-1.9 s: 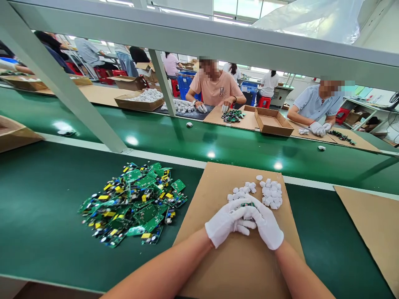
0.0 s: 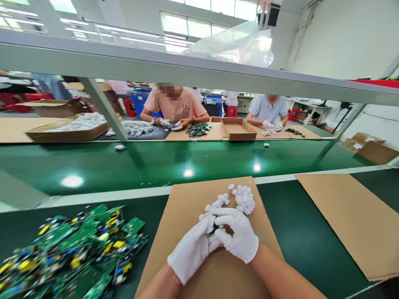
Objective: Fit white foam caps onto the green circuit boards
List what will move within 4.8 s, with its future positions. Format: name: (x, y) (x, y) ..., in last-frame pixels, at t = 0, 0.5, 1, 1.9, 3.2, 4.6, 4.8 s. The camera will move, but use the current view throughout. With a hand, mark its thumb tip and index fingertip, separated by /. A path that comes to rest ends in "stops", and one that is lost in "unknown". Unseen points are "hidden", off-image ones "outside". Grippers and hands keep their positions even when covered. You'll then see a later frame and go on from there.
green circuit board: (216, 224) (236, 224) (218, 230) (238, 220) (231, 226) (230, 232) (223, 220)
left hand: (214, 220)/(216, 220) (220, 227)/(222, 212) (221, 228)/(225, 220) (207, 219)/(211, 218) (220, 224)/(223, 220) (225, 231)/(228, 221) (215, 216)/(217, 208)
right hand: (221, 228)/(216, 224) (219, 227)/(210, 225) (215, 232)/(207, 230) (222, 228)/(215, 223) (214, 233)/(218, 204) (218, 223)/(211, 220) (221, 223)/(218, 207)

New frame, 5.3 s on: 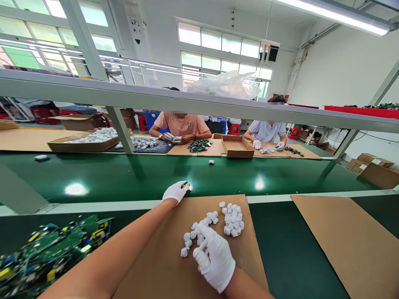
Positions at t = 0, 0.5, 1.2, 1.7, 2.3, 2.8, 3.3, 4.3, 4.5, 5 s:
green circuit board: (186, 186) (168, 192) (111, 211) stops
green circuit board: hidden hidden hidden (117, 256) (154, 244) (184, 237) (187, 235) (185, 244) stops
white foam cap: hidden hidden hidden hidden (199, 269) (205, 258) hidden hidden hidden hidden
right hand: (196, 252)/(192, 233) (194, 254)/(193, 229) (194, 254)/(192, 237) (195, 253)/(192, 240) (207, 249)/(201, 243) (203, 263)/(202, 254) (207, 245)/(205, 257) outside/(208, 261) outside/(203, 263) outside/(203, 256)

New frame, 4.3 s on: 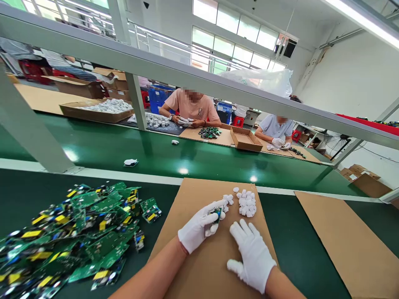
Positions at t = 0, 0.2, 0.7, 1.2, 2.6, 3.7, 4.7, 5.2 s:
green circuit board: (216, 214) (216, 214) (217, 214) (213, 208) (220, 213) (222, 215) (228, 216) (224, 216)
left hand: (219, 214)/(226, 202) (218, 214)/(226, 203) (222, 214)/(228, 202) (220, 209)/(217, 198) (225, 217)/(227, 204) unknown
right hand: (227, 274)/(228, 232) (223, 279)/(225, 233) (222, 262)/(224, 227) (232, 215)/(229, 209) (230, 215)/(229, 210) (223, 221)/(220, 217) (223, 218)/(219, 210) (229, 213)/(220, 209)

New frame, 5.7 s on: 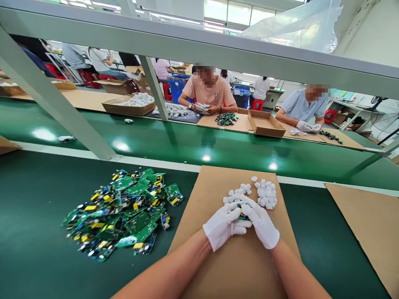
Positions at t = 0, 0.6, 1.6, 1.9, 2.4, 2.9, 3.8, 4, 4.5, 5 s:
green circuit board: (242, 213) (245, 208) (243, 209) (247, 210) (248, 209) (246, 207) (244, 207) (240, 198) (235, 157) (213, 162)
white foam cap: hidden (247, 213) hidden hidden hidden hidden hidden hidden (233, 160) (202, 157)
left hand: (242, 210)/(246, 207) (243, 210)/(248, 210) (249, 212)/(255, 220) (244, 208)/(250, 216) (244, 206)/(247, 217) (247, 209)/(248, 211) (244, 207)/(246, 212) (240, 203)/(240, 206) (231, 158)/(226, 155) (189, 177)/(191, 172)
right hand: (245, 206)/(237, 196) (241, 216)/(243, 193) (243, 208)/(236, 198) (240, 212)/(237, 198) (239, 211)/(235, 197) (246, 206)/(237, 197) (241, 210)/(235, 200) (247, 209)/(243, 191) (241, 211)/(239, 193) (242, 208)/(239, 192)

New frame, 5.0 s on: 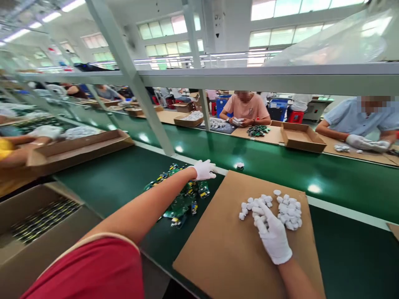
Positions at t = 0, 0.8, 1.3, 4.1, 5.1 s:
green circuit board: (203, 189) (223, 187) (254, 200) (228, 193) (229, 192)
left hand: (215, 179)/(218, 175) (224, 198)/(227, 184) (258, 212)/(258, 194) (234, 196)/(237, 191) (233, 195)/(236, 190)
right hand: (257, 219)/(256, 203) (251, 224)/(250, 210) (252, 227)/(245, 220) unknown

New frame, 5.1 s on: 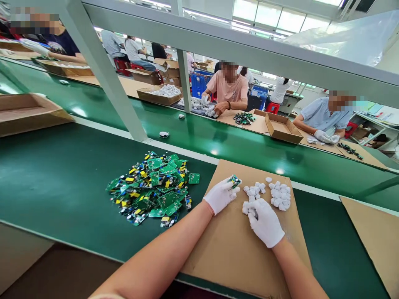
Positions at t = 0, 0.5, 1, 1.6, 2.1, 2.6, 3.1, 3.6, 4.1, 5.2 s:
green circuit board: (234, 181) (239, 185) (238, 183) (245, 193) (247, 196) (248, 199) (249, 201) (247, 201) (252, 200) (253, 202)
white foam cap: hidden hidden hidden (266, 207) (253, 201) (253, 202) (253, 203) (253, 204) (253, 205) hidden
left hand: (235, 183)/(236, 178) (240, 188)/(242, 181) (239, 186)/(240, 178) (247, 194)/(252, 188) (251, 203)/(254, 189) (250, 207)/(256, 190) (257, 205)/(259, 201) (254, 202)/(256, 205) (256, 202)/(259, 207) (255, 201)/(260, 202)
right hand: (259, 209)/(253, 206) (254, 250)/(255, 219) (253, 256)/(254, 218) (271, 205)/(267, 203) (257, 206)/(255, 201) (257, 209)/(254, 204) (252, 208)/(248, 202) (250, 208)/(249, 198) (252, 207)/(253, 189) (250, 208)/(242, 205)

